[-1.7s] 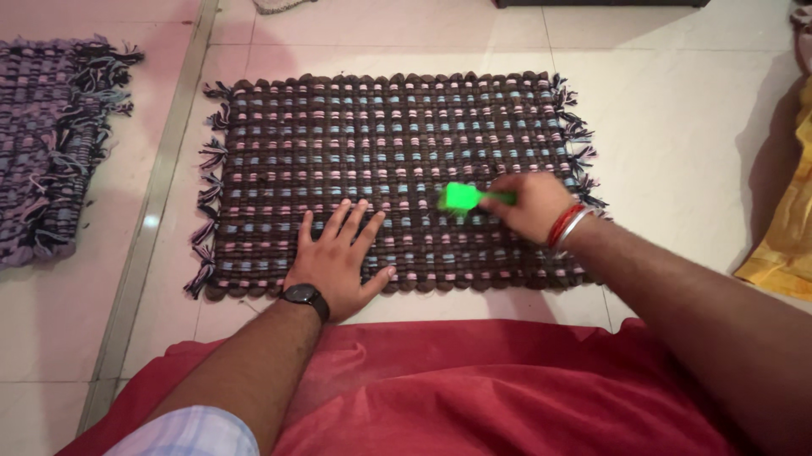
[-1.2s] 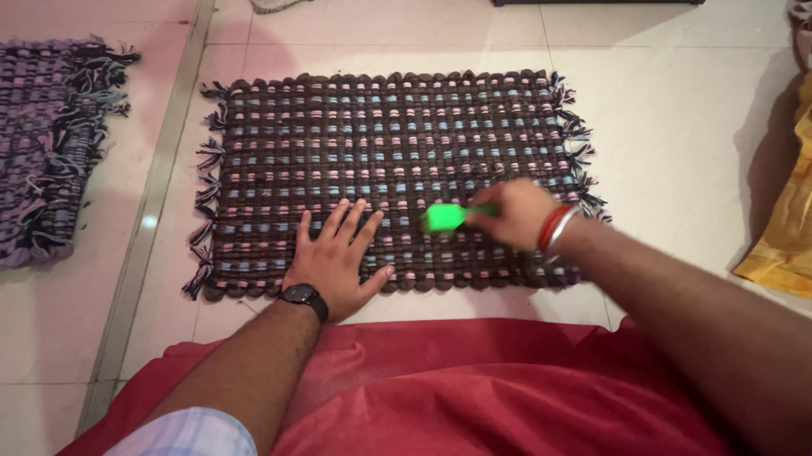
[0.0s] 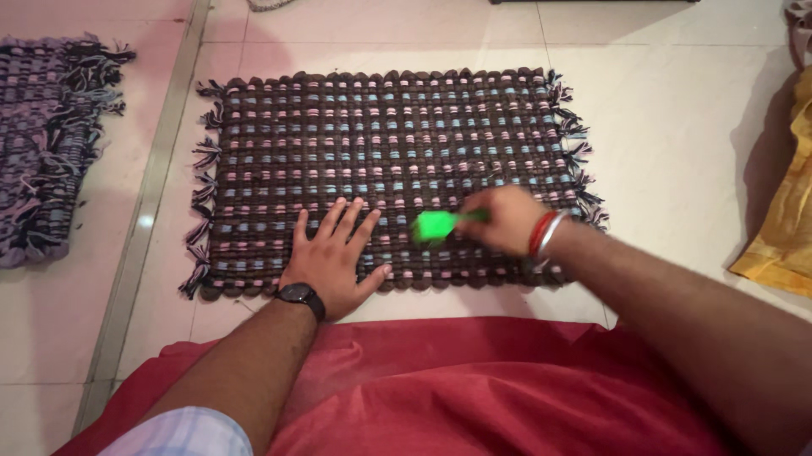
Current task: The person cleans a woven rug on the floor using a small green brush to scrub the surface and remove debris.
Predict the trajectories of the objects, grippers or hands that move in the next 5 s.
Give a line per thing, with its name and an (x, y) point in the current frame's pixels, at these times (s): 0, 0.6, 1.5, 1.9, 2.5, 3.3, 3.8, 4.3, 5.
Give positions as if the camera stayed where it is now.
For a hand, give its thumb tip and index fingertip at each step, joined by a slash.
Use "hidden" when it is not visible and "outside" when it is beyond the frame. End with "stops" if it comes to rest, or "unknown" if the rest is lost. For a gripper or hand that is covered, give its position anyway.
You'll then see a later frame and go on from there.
small green brush: (450, 222) (458, 244) (539, 202) (460, 250) (439, 248) (480, 179) (452, 188) (429, 198) (450, 172)
right hand: (459, 228)/(460, 222) (470, 247)/(474, 244) (537, 204)/(556, 189) (466, 252)/(479, 246) (444, 251)/(464, 251) (490, 184)/(496, 178) (468, 204)/(468, 195) (450, 209)/(450, 199) (477, 191)/(471, 178)

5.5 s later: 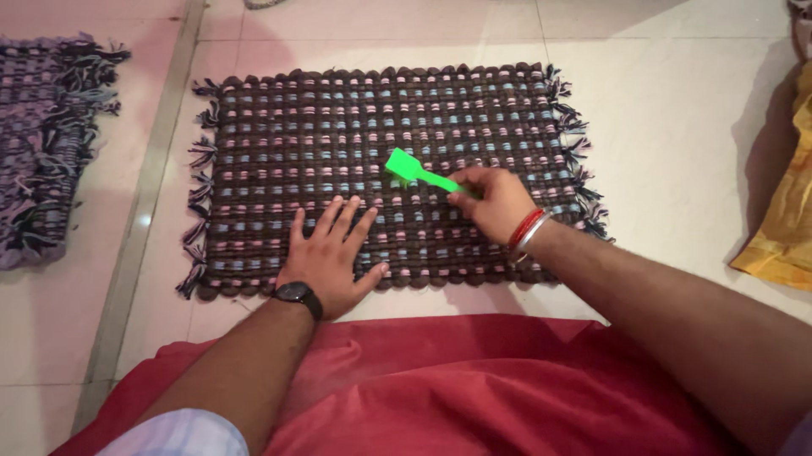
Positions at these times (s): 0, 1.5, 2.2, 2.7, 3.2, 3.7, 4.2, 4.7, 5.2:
small green brush: (430, 177) (494, 139) (491, 137) (438, 162) (498, 126) (561, 119) (471, 154) (436, 187) (552, 136)
right hand: (453, 199)/(450, 187) (523, 160)/(522, 154) (519, 160)/(518, 147) (471, 184)/(466, 171) (517, 159)/(517, 147) (579, 151)/(577, 138) (504, 170)/(505, 161) (465, 187)/(468, 182) (578, 141)/(581, 140)

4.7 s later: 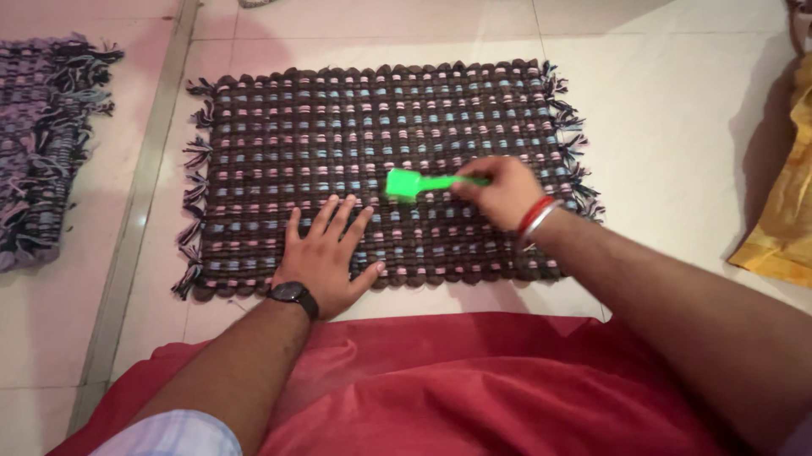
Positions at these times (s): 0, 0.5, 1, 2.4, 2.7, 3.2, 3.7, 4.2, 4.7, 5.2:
small green brush: (431, 184) (548, 132) (543, 157) (534, 184) (469, 208) (590, 212) (381, 202) (354, 234) (306, 236) (274, 204)
left hand: (377, 267)/(365, 207) (378, 267)/(366, 206) (378, 266)/(367, 207) (377, 266)/(365, 206) (378, 267)/(368, 205) (377, 268)/(368, 205) (400, 203)/(415, 213) (346, 229)/(332, 239) (303, 235)/(281, 236) (261, 211)/(256, 215)
right hand: (460, 184)/(463, 179) (574, 136)/(578, 135) (565, 151)/(571, 151) (541, 179)/(562, 170) (477, 203)/(495, 200) (601, 203)/(621, 195) (401, 246)/(392, 245) (473, 222)/(484, 180) stops

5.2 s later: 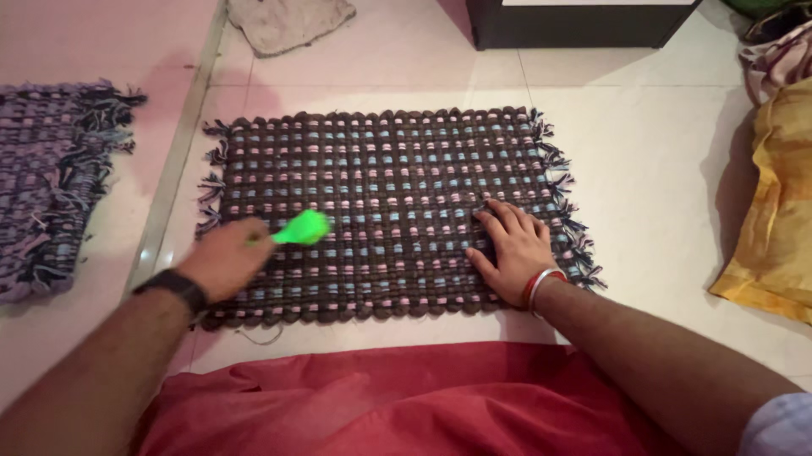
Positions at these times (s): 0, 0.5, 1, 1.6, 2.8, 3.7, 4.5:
small green brush: (283, 236) (236, 217) (238, 279) (224, 319) (323, 226) (243, 194) (339, 206)
left hand: (270, 242)/(265, 246) (229, 230)/(222, 228) (231, 278)/(219, 282) (213, 320)/(205, 321) (307, 243)/(307, 246) (243, 219)/(239, 200) (323, 238)/(327, 208)

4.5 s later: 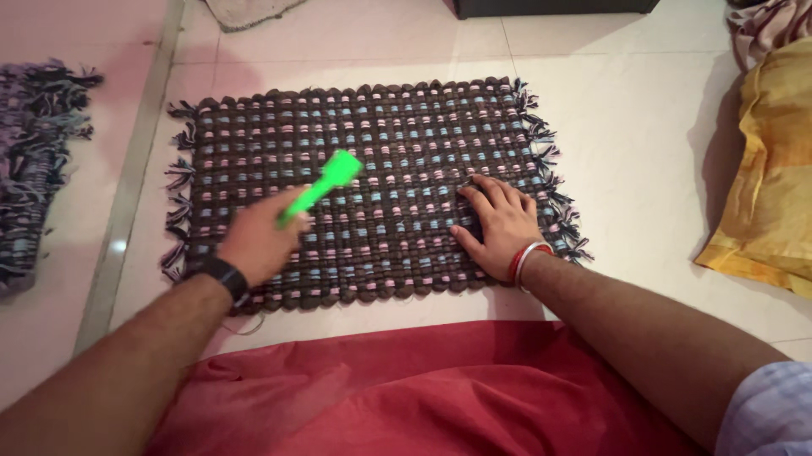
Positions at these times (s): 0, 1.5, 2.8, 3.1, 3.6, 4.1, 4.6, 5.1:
small green brush: (317, 189) (258, 176) (265, 162) (310, 155) (231, 136) (223, 131) (273, 128) (277, 120)
left hand: (303, 223)/(305, 191) (238, 201)/(240, 185) (233, 176)/(226, 177) (296, 177)/(295, 176) (226, 161)/(224, 163) (233, 156)/(227, 151) (264, 161)/(265, 159) (264, 146)/(270, 148)

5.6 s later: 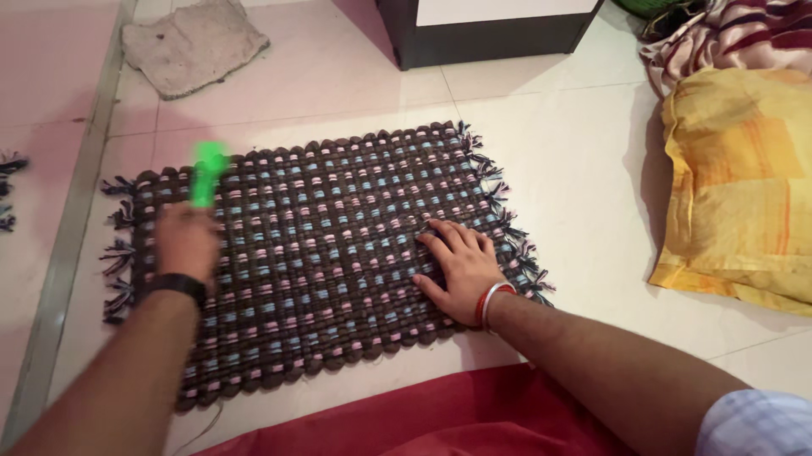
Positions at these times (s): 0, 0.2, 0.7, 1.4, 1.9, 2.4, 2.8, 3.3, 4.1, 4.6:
small green brush: (204, 181) (274, 184) (270, 215) (269, 187) (521, 149) (400, 195) (346, 258) (430, 195) (365, 256) (438, 214)
left hand: (202, 213)/(208, 214) (261, 217)/(267, 215) (277, 243)/(277, 243) (273, 284)/(232, 242) (271, 280)/(231, 241) (276, 296)/(231, 252) (298, 327)/(265, 282) (307, 325)/(262, 275) (321, 334)/(270, 280) (319, 334)/(270, 280)
right hand: (417, 280)/(422, 237) (418, 278)/(423, 234) (409, 273)/(419, 235) (270, 191)/(276, 205) (512, 151)/(514, 163) (418, 207)/(422, 212) (376, 276)/(374, 280) (443, 216)/(449, 208) (391, 261)/(403, 263) (455, 209)/(477, 204)

